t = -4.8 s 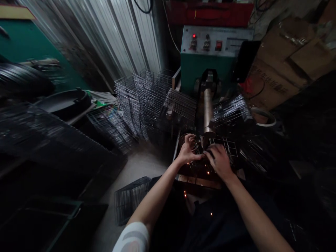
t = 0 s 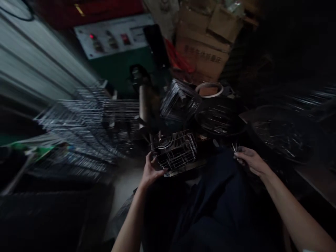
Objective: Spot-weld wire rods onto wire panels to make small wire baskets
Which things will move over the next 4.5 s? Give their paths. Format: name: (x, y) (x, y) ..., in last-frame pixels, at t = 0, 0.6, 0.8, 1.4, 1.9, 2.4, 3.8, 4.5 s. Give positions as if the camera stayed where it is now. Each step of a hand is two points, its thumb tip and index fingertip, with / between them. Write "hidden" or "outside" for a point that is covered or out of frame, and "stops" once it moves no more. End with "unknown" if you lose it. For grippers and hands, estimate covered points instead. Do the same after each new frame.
small wire basket: (174, 152) (164, 159) (165, 159) (162, 152) (157, 149) (155, 143) (164, 158) (160, 153)
left hand: (167, 168)/(154, 152) (159, 178)/(147, 159) (159, 178)/(147, 160) (157, 171)/(144, 154) (153, 165)/(141, 149) (150, 157)/(142, 142) (165, 168)/(151, 146) (162, 158)/(147, 139)
right hand: (234, 154)/(235, 154) (169, 163)/(168, 164) (172, 162)/(166, 163) (170, 154)/(163, 155) (162, 148)/(162, 149) (162, 141)/(164, 141) (172, 163)/(163, 162) (168, 154)/(161, 154)

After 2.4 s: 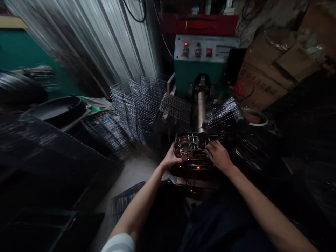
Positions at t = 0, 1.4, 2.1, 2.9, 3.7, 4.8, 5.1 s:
small wire basket: (195, 148) (202, 168) (200, 161) (200, 150) (202, 184) (200, 161) (199, 157)
left hand: (186, 159)/(180, 141) (200, 179)/(196, 150) (201, 167)/(194, 142) (192, 157)/(182, 128) (193, 189)/(192, 156) (196, 169)/(193, 142) (197, 162)/(192, 137)
right hand: (204, 149)/(205, 151) (209, 177)/(200, 172) (207, 166)/(201, 163) (214, 150)/(211, 150) (215, 189)/(210, 187) (207, 168)/(199, 164) (204, 159)/(205, 158)

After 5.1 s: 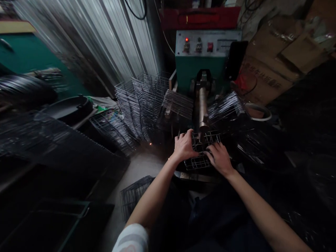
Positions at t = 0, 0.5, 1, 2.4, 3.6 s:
small wire basket: (201, 150) (198, 144) (196, 143) (202, 155) (198, 144)
left hand: (199, 155)/(194, 132) (196, 144)/(191, 121) (186, 160)/(177, 139) (199, 161)/(195, 128) (189, 127)/(192, 124)
right hand: (206, 152)/(206, 152) (208, 142)/(206, 143) (211, 159)/(212, 157) (208, 159)/(202, 155) (207, 125)/(205, 124)

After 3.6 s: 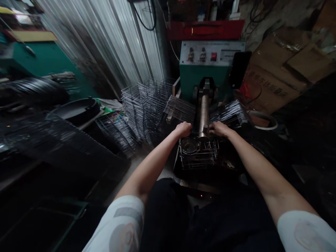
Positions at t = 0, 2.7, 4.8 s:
small wire basket: (198, 150) (153, 109) hidden
small wire basket: hidden (208, 205) (197, 203)
left hand: (190, 132)/(192, 130) (161, 121)/(159, 117) (189, 207)/(188, 203)
right hand: (208, 131)/(206, 130) (222, 188)/(223, 191) unknown

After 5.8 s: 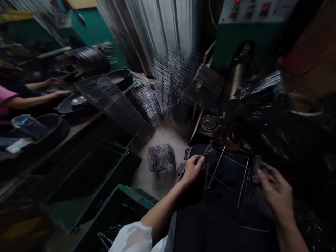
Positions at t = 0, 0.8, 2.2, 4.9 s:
small wire basket: (230, 178) (227, 172) (243, 171) (228, 170)
right hand: (261, 172)/(263, 163) (255, 171)/(252, 161) (272, 160)/(274, 139) outside

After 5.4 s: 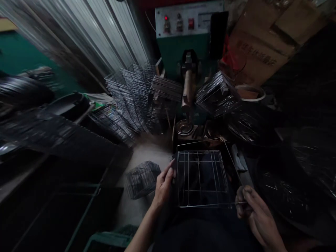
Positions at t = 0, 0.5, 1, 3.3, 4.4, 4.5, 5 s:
small wire basket: (202, 175) (202, 175) (201, 178) (205, 164) (208, 160) (208, 161) (203, 165)
left hand: (171, 168)/(174, 160) (167, 166)/(171, 158) (177, 169)/(177, 161) (196, 160)/(204, 134) (200, 161)/(207, 136) stops
right hand: (244, 190)/(242, 197) (244, 199)/(243, 206) (227, 181)/(225, 177) (316, 173)/(318, 173) (303, 163)/(306, 163) (308, 168)/(309, 170) (318, 173)/(316, 174)

